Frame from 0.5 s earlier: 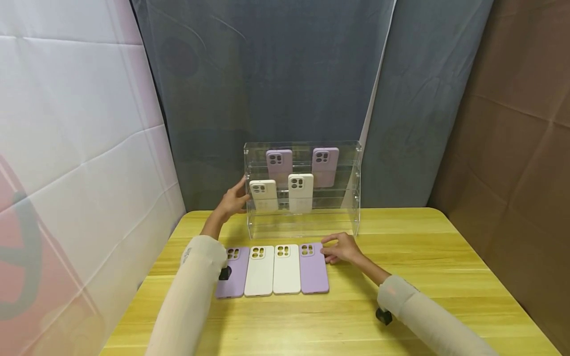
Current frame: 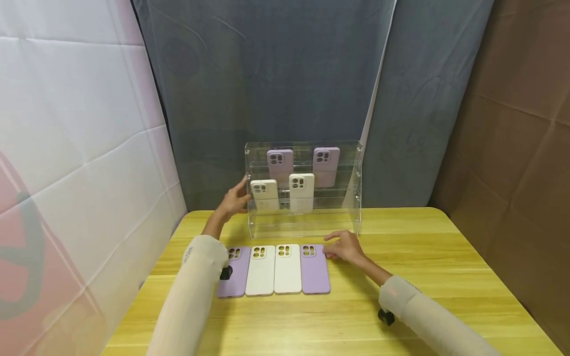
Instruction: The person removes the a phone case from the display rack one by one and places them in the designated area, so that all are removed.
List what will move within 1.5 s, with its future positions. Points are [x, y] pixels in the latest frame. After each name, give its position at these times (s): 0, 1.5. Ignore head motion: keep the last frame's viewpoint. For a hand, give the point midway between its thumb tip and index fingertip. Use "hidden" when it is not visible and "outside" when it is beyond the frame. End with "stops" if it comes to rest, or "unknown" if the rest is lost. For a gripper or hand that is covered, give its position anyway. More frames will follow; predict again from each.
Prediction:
right hand: [311, 244] [305, 190]

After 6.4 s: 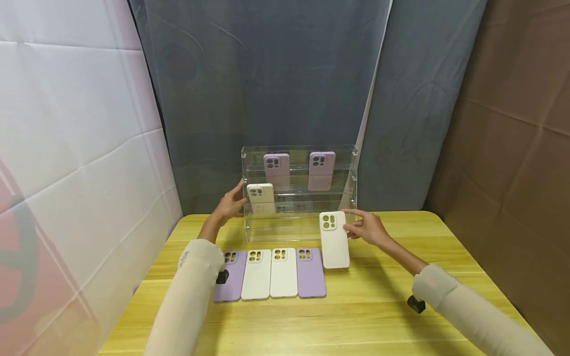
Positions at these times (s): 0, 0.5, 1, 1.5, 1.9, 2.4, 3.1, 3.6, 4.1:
white phone case: [334, 239] [337, 252] [336, 262] [337, 268] stops
right hand: [330, 218] [332, 230] [331, 240] [331, 247] [330, 249] [331, 251] [322, 233] [309, 219] [292, 205]

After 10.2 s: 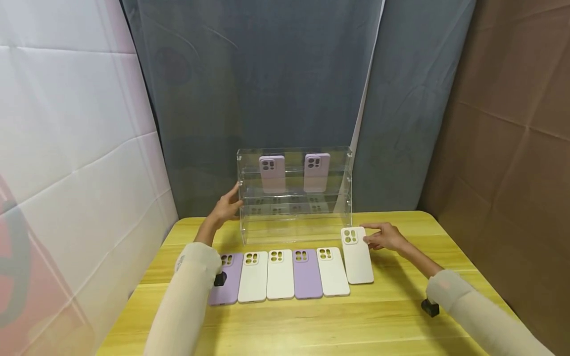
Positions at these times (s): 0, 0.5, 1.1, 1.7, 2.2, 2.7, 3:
white phone case: [357, 255] [359, 264] [359, 268] stops
right hand: [349, 231] [351, 241] [349, 247] [350, 249] [345, 227] [333, 198] [326, 184]

